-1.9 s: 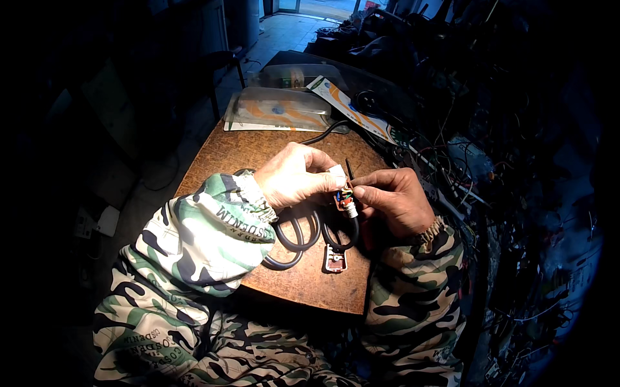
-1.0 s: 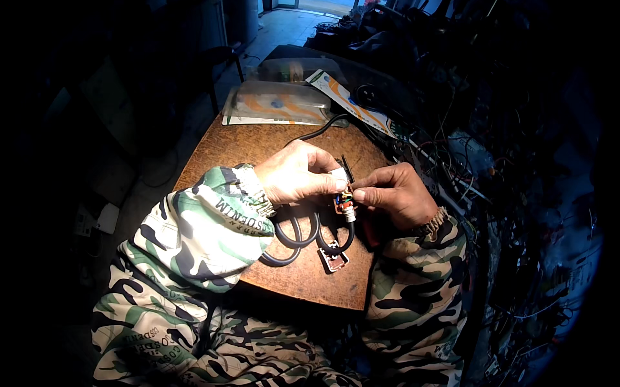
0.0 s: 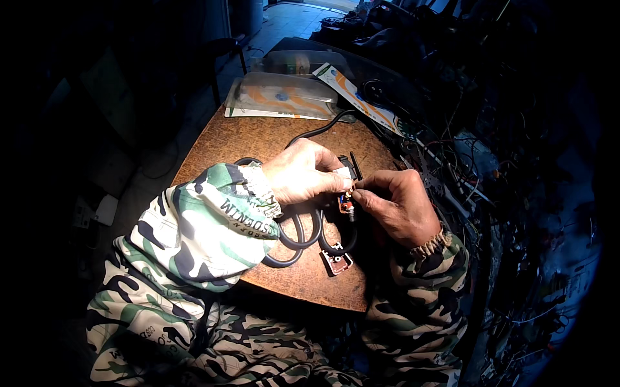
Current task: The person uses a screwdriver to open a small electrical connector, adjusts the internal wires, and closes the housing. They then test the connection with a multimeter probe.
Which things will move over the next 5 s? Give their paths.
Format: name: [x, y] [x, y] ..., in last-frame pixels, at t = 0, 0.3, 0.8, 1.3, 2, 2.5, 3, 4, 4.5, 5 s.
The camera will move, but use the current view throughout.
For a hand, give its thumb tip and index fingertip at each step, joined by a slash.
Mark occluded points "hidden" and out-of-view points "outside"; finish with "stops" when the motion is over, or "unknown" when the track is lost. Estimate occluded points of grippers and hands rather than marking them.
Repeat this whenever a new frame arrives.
brown and white connector with black cable: [345, 194] [345, 194] [348, 195] [344, 190] [347, 177] [348, 178] [346, 178] [351, 183] stops
left hand: [353, 185]/[343, 180] [351, 184]/[342, 181] [354, 187]/[345, 181] [351, 188]/[344, 179] [351, 168]/[345, 167] [351, 169]/[342, 165] [351, 171]/[341, 166] [355, 174]/[348, 170] stops
right hand: [358, 196]/[359, 196] [358, 196]/[359, 189] [363, 199]/[364, 192] [358, 194]/[365, 197] [365, 189]/[365, 176] [362, 193]/[362, 177] [359, 196]/[358, 178] [359, 185]/[362, 181] [360, 185]/[361, 182] [370, 185]/[363, 177]

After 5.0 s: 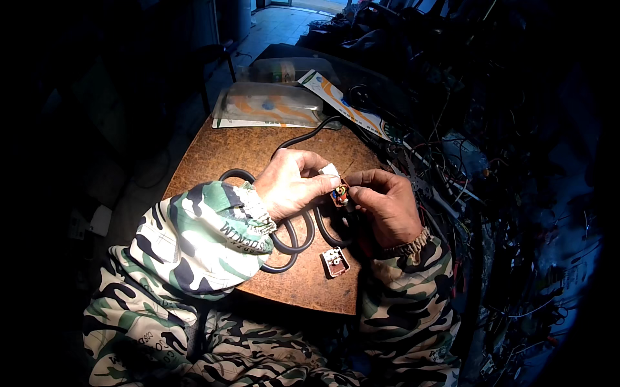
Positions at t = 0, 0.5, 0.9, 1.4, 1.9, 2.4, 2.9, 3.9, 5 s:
brown and white connector with black cable: [337, 191] [337, 191] [325, 175] [299, 137] [300, 139] [317, 166] [325, 181] stops
brown connector cover: [335, 262] [335, 262] [335, 262] [335, 262] [347, 226] [357, 190] [355, 182] [344, 174] [333, 181]
left hand: [338, 181]/[332, 177] [338, 183]/[333, 178] [324, 162]/[322, 163] [296, 124]/[301, 131] [303, 127]/[306, 135] [318, 152]/[317, 154] [325, 167]/[319, 167] [329, 168]/[324, 171] [327, 163]/[327, 173]
right hand: [353, 191]/[347, 183] [348, 188]/[343, 182] [408, 152]/[403, 145] [386, 163]/[382, 162] [335, 274]/[346, 243] [357, 207]/[360, 180] [345, 193]/[353, 171] [350, 184]/[351, 172] [335, 197]/[346, 180]

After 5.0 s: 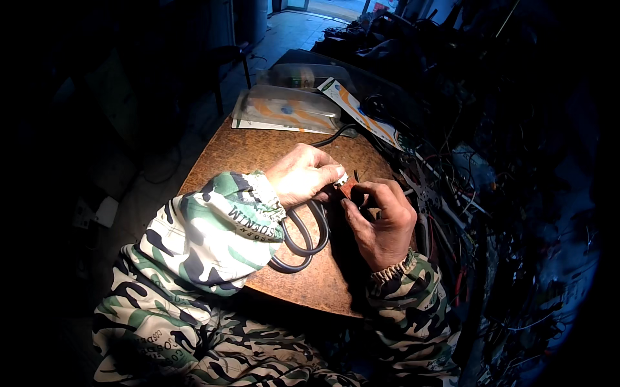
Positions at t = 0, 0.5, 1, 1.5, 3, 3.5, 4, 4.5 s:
brown and white connector with black cable: [342, 184] [341, 183] [342, 184] [345, 186] [349, 189] [345, 168] [354, 170] [348, 177]
brown connector cover: [350, 188] [349, 187] [347, 187] [350, 187] [356, 184] [337, 176] [343, 177] [342, 182]
left hand: [345, 170]/[343, 180] [344, 172]/[340, 180] [347, 174]/[343, 180] [347, 174]/[342, 179] [340, 196]/[346, 174] [327, 173]/[336, 152] [333, 173]/[341, 156] [334, 177]/[341, 163]
right hand: [351, 203]/[363, 188] [348, 202]/[361, 181] [345, 201]/[355, 183] [348, 200]/[358, 183] [350, 202]/[358, 184] [356, 201]/[362, 182] [354, 201]/[379, 173] [348, 204]/[379, 175]

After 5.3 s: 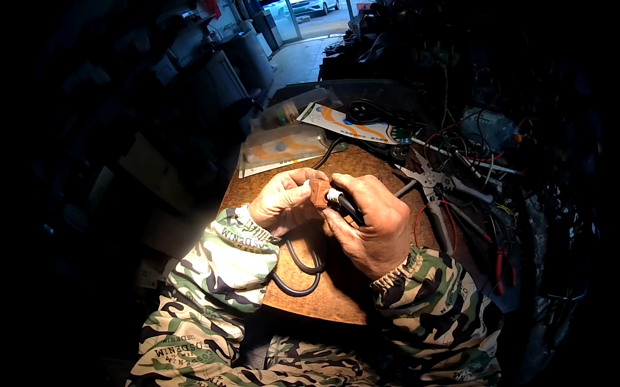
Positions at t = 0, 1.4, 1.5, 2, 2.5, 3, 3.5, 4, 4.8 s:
brown and white connector with black cable: [325, 193] [324, 189] [320, 187] [333, 192] [330, 193] [330, 193] [333, 197] [335, 202] [335, 203]
brown connector cover: [319, 194] [333, 191] [333, 189] [343, 191] [343, 188] [348, 179] [362, 190] [373, 197] [372, 197]
left hand: [304, 186]/[326, 175] [324, 192]/[330, 174] [321, 194]/[329, 174] [328, 187]/[339, 182] [323, 184]/[336, 178] [318, 189]/[332, 173] [317, 195]/[333, 179] [321, 200]/[338, 183] [330, 202]/[342, 191]
right hand: [330, 211]/[338, 177] [339, 204]/[345, 179] [338, 204]/[344, 179] [347, 200]/[345, 185] [349, 190]/[345, 179] [361, 178]/[351, 172] [347, 195]/[340, 192] [341, 203]/[339, 201] [344, 205]/[344, 201]

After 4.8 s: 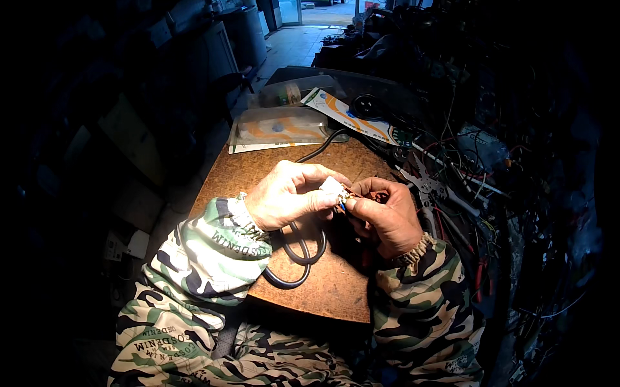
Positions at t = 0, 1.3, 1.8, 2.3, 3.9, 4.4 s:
brown connector cover: [378, 197] [386, 183] [356, 185] [347, 181] [347, 183] [348, 191]
right hand: [349, 201]/[347, 197] [394, 177]/[377, 171] [360, 193]/[360, 171] [356, 199]/[358, 179] [349, 206]/[355, 178] [349, 209]/[355, 184]

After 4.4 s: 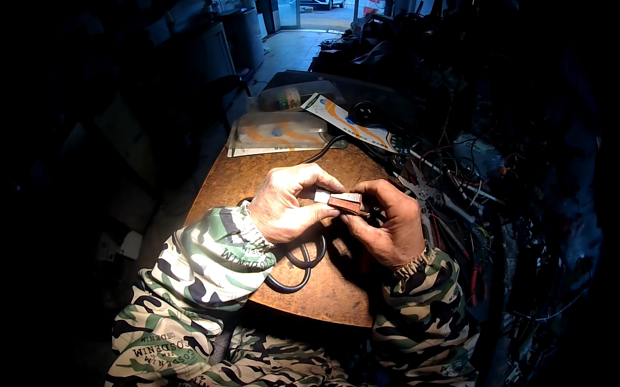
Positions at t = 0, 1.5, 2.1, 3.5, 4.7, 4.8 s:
brown and white connector with black cable: [339, 204] [339, 206] [341, 188] [320, 173] [335, 188] [336, 188]
brown connector cover: [347, 197] [348, 204] [352, 190] [326, 177] [342, 192] [343, 192]
left hand: [335, 210]/[338, 190] [339, 214]/[346, 191] [344, 187]/[346, 192] [323, 164]/[319, 173] [339, 189]/[333, 189] [339, 190]/[334, 190]
right hand: [348, 215]/[355, 191] [344, 221]/[348, 203] [352, 203]/[348, 194] [360, 222]/[365, 219] [342, 197]/[347, 188] [342, 197]/[346, 186]

